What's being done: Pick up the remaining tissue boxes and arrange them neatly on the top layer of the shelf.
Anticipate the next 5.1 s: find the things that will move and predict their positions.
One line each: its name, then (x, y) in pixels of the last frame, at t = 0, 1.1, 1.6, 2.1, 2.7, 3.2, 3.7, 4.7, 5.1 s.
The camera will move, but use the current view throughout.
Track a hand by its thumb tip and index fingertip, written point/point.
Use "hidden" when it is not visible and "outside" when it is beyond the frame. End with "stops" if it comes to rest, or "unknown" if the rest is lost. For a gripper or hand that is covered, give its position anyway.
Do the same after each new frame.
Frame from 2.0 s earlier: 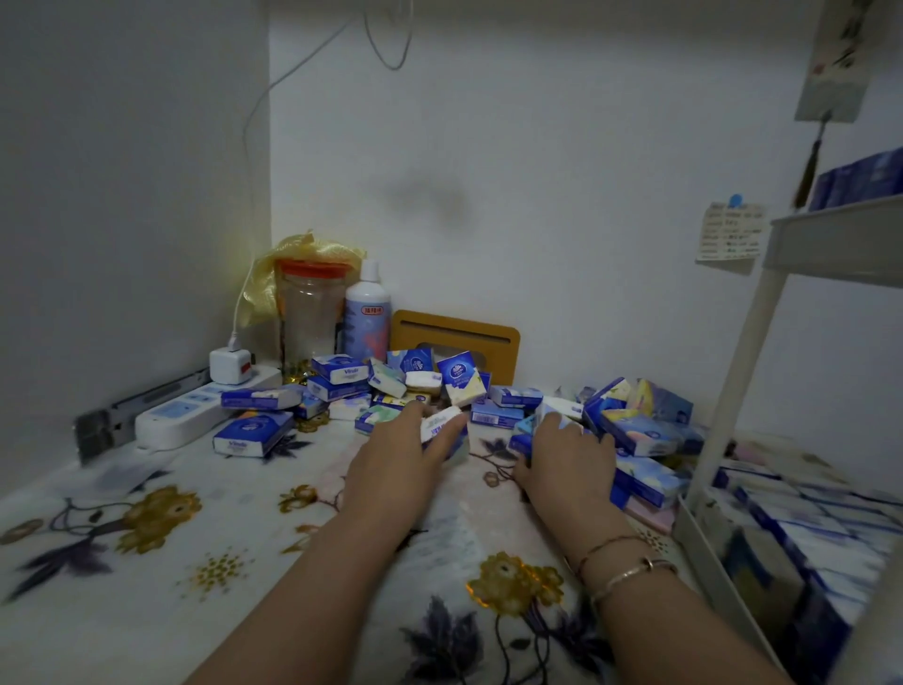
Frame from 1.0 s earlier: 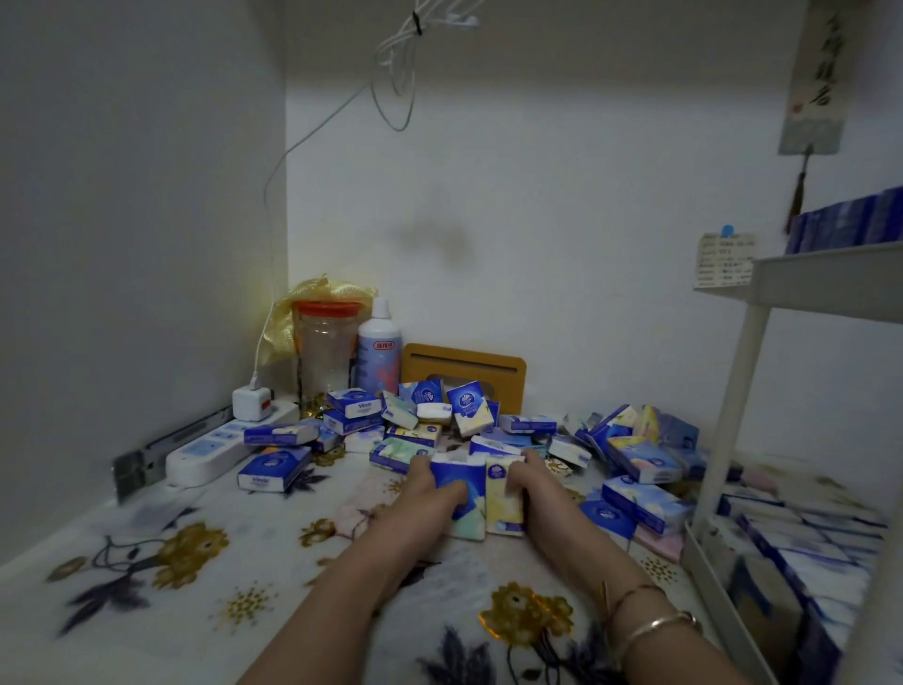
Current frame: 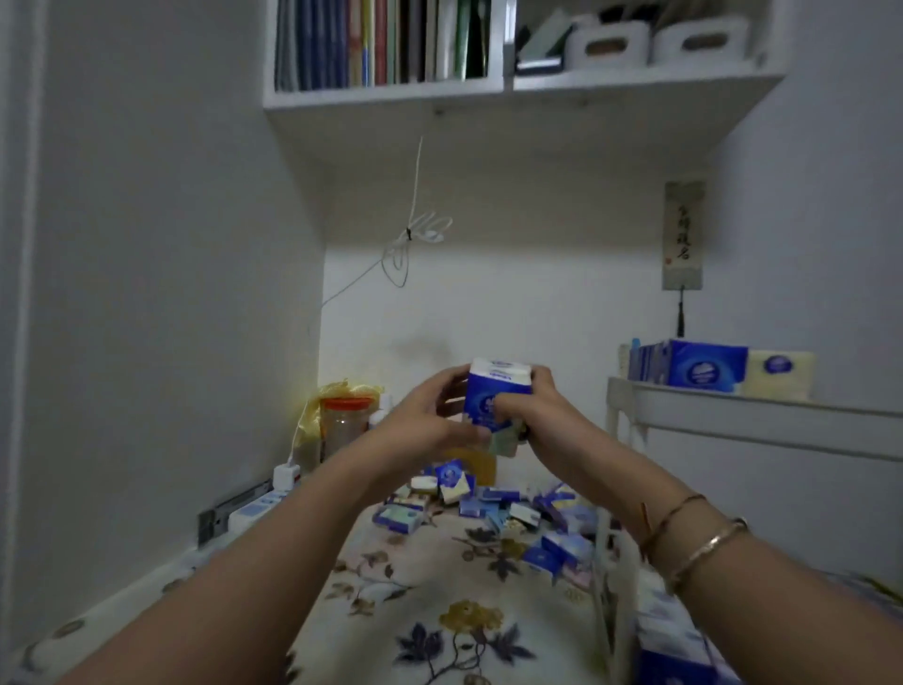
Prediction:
blue and green tissue pack: (494, 403) (775, 355) (783, 357) (788, 368) hidden hidden hidden hidden hidden
mint green tissue pack: (398, 518) (398, 518) (398, 518) (398, 518) (398, 518) (398, 518) (408, 517) (481, 565) (544, 605)
teal cartoon tissue pack: hidden hidden hidden hidden hidden (489, 509) (493, 512) (516, 559) (575, 602)
left hand: (486, 438)/(487, 375) (726, 343)/(706, 360) (733, 345)/(705, 360) (692, 304)/(681, 310) (459, 408)/(484, 404) (418, 520)/(433, 507) (426, 522)/(411, 511) (516, 578)/(513, 507) (585, 623)/(575, 546)
right hand: (490, 411)/(501, 378) (793, 391)/(789, 379) (795, 391)/(803, 400) (828, 333)/(799, 331) (568, 362)/(522, 359) (489, 527)/(499, 502) (487, 518)/(508, 497) (512, 510)/(514, 522) (559, 540)/(557, 559)

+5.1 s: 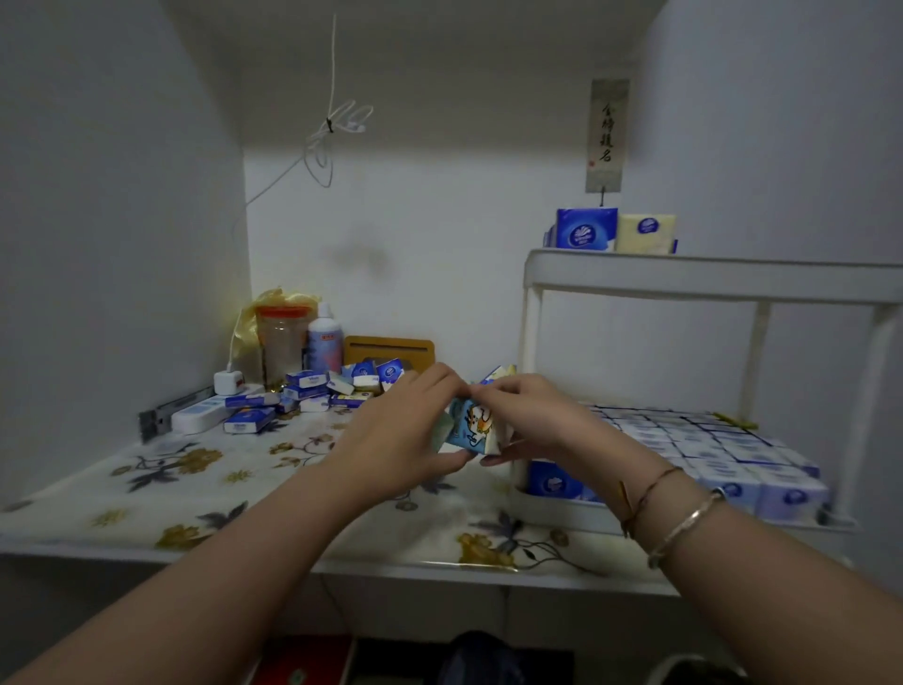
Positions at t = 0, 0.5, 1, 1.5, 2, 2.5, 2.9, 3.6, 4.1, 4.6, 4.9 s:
mint green tissue pack: (444, 428) (473, 465) (480, 454) (455, 434) (485, 470) (484, 477) (485, 455) (590, 237) (710, 189) (667, 263) (678, 261)
teal cartoon tissue pack: (471, 427) (500, 420) (508, 409) (497, 410) (510, 424) hidden hidden hidden hidden hidden hidden
pastel blue, pink and yellow tissue pack: (498, 410) (595, 399) (561, 402) (558, 408) (559, 407) (558, 408) (560, 396) (634, 225) (751, 185) hidden hidden
left hand: (480, 444)/(476, 391) (511, 428)/(496, 397) (517, 426)/(517, 390) (501, 412)/(494, 385) (524, 446)/(530, 407) (519, 425)/(535, 436) (515, 407)/(528, 390) (594, 205)/(622, 143) (672, 126)/(644, 175) (643, 212)/(623, 242) (608, 144)/(622, 163)
right hand: (462, 387)/(464, 407) (607, 370)/(584, 382) (560, 416)/(552, 383) (555, 423)/(551, 383) (557, 423)/(551, 382) (559, 423)/(551, 385) (579, 393)/(557, 384) (635, 231)/(619, 209) (728, 190)/(726, 157) (670, 269)/(667, 258) (699, 207)/(682, 174)

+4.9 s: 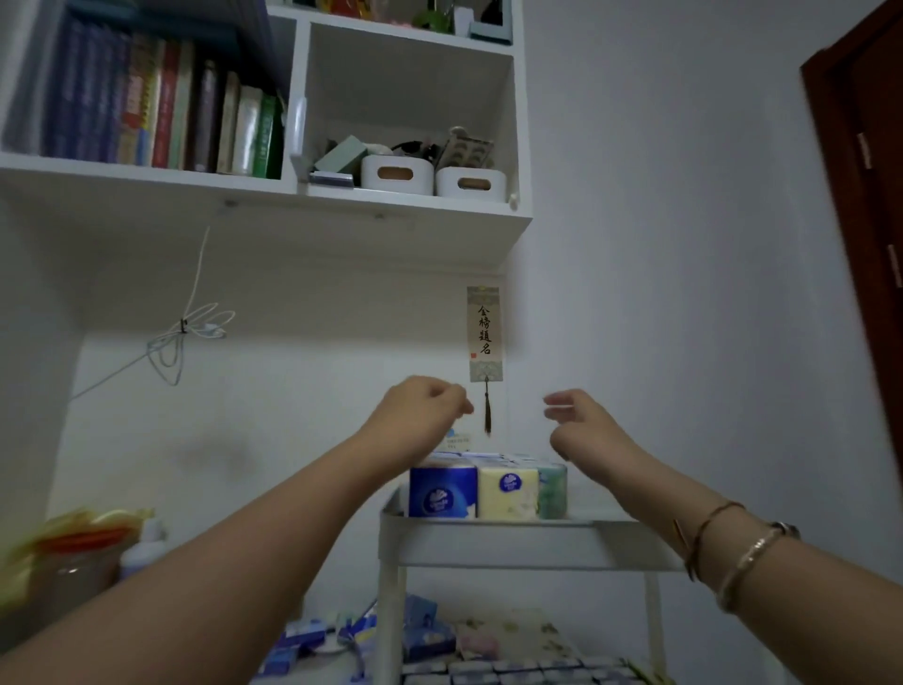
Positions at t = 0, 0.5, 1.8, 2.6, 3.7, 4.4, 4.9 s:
dark blue floral tissue pack: outside outside outside (88, 585) (550, 367) (601, 428) (571, 490)
light blue tissue pack: hidden hidden (61, 667) (174, 585) (547, 399) (570, 406) hidden
left hand: (459, 388)/(478, 402) (174, 577)/(201, 593) outside (137, 598)/(90, 589) (539, 394)/(491, 343) (511, 462)/(483, 474) (560, 459)/(525, 471)
right hand: (560, 442)/(541, 402) (201, 543)/(183, 498) (91, 672)/(84, 639) (200, 572)/(179, 586) (537, 370)/(528, 382) (596, 425)/(568, 407) (545, 511)/(511, 465)

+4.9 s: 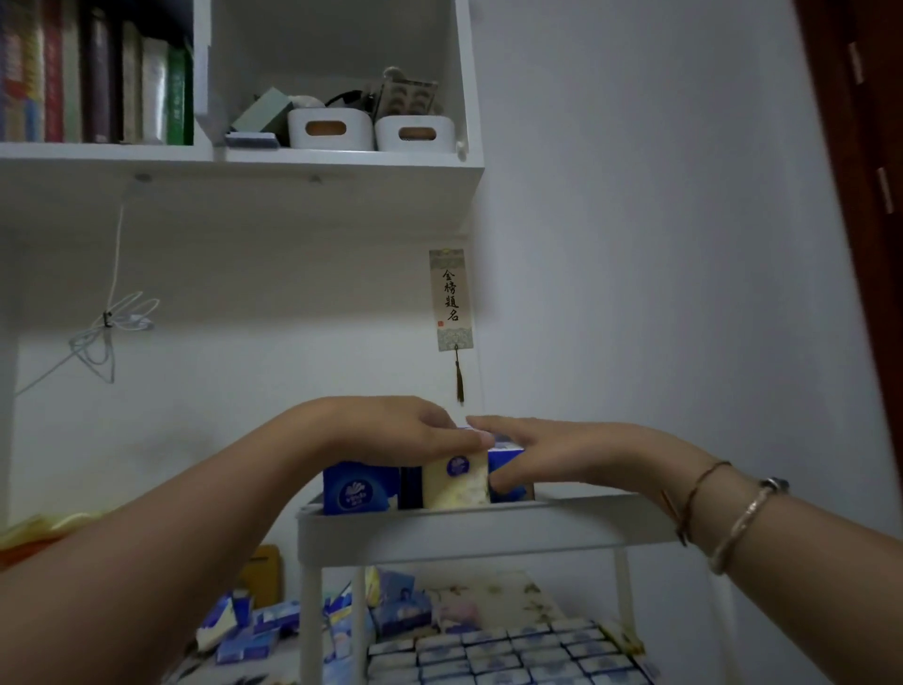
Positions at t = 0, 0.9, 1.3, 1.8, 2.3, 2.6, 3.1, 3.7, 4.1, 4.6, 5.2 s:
dark blue floral tissue pack: (508, 470) (488, 484) (488, 484) (488, 484) (488, 484) (488, 484) (488, 484) (488, 484) (488, 484) hidden hidden
blue and pink tissue pack: hidden hidden hidden outside (59, 667) outside (34, 672) (144, 458) (516, 425) (494, 470) hidden
blue and cream tissue pack: (216, 621) (216, 621) (216, 621) (216, 621) (209, 608) (197, 623) (143, 646) (214, 481) (488, 400) (481, 431) hidden
left hand: (495, 437)/(469, 449) (421, 438)/(434, 419) (124, 543)/(187, 531) outside (88, 673)/(61, 649) outside/(56, 675) outside/(51, 630) (195, 497)/(157, 413) (393, 435)/(419, 410) (415, 466)/(438, 453) (338, 442)/(367, 425)
right hand: (486, 492)/(455, 444) (500, 447)/(486, 387) (190, 583)/(127, 568) outside/(159, 676) (186, 652)/(198, 597) (195, 655)/(185, 639) (144, 613)/(172, 594) (180, 463)/(162, 447) (500, 399)/(503, 371) (469, 474)/(455, 433) (417, 436)/(392, 386)

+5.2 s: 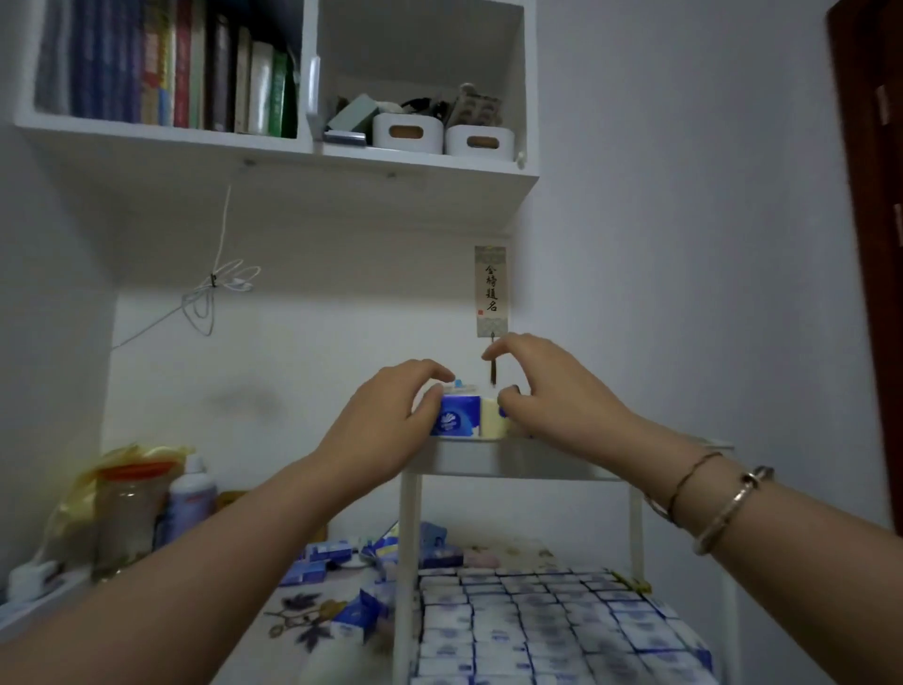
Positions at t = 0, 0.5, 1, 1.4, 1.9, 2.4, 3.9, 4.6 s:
white and lilac tissue pack: (144, 591) (144, 591) (144, 591) (154, 591) (156, 595) (170, 594) (182, 585) (217, 394)
blue and lilac tissue pack: (303, 569) (303, 569) (303, 569) (286, 570) (266, 586) (182, 572) (197, 572) (238, 384)
blue and white tissue pack: (328, 553) (328, 553) (328, 553) (328, 553) (328, 553) (328, 553) (208, 553) (262, 369)
left hand: (442, 380)/(458, 372) (171, 537)/(198, 538) (153, 616)/(156, 585) (187, 596)/(168, 580) (181, 581)/(157, 586) (171, 543)/(209, 549) (188, 547)/(212, 550) (245, 356)/(272, 364)
right hand: (500, 381)/(480, 343) (232, 539)/(233, 525) (240, 602)/(250, 571) (255, 589)/(280, 553) (256, 598)/(279, 572) (191, 569)/(193, 564) (198, 549)/(198, 548) (200, 427)/(246, 346)

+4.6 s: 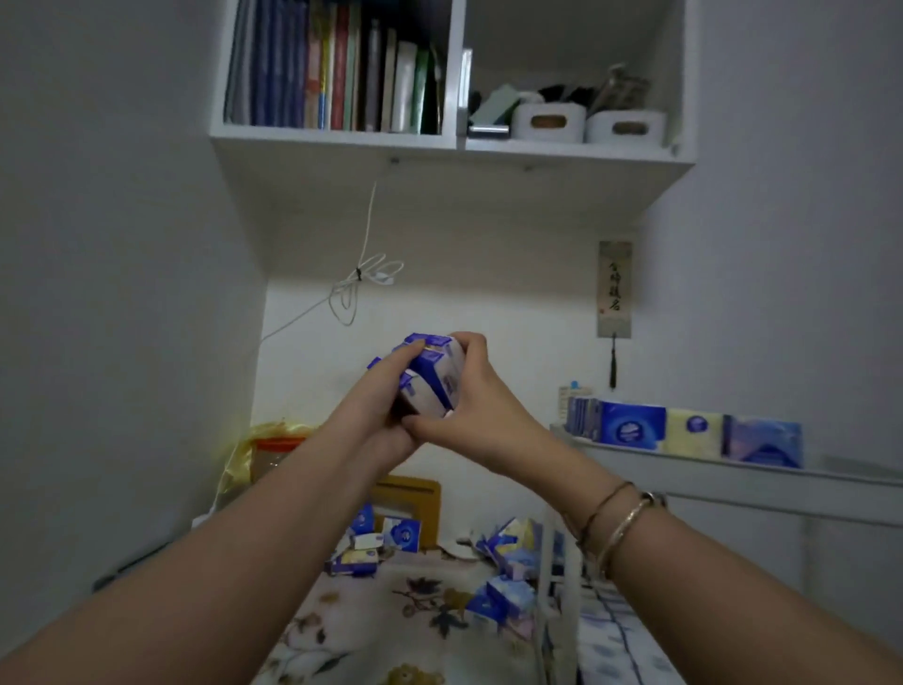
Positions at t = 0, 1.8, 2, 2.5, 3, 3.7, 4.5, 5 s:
sky blue tissue pack: hidden hidden hidden hidden hidden (257, 548) (287, 557) (270, 532)
pale green and blue tissue pack: (312, 526) (312, 526) (312, 526) (312, 526) (312, 526) (312, 526) (293, 514) (283, 524)
left hand: (430, 348)/(450, 357) (704, 406)/(697, 418) (686, 381)/(682, 390) (633, 368)/(632, 373) (397, 449)/(423, 456) (285, 568)/(278, 527) (296, 547)/(315, 538) (299, 517)/(287, 513)
right hand: (400, 415)/(436, 339) (735, 461)/(742, 423) (741, 455)/(754, 428) (745, 416)/(763, 388) (446, 413)/(432, 398) (345, 563)/(362, 525) (301, 544)/(307, 521) (327, 546)/(328, 536)

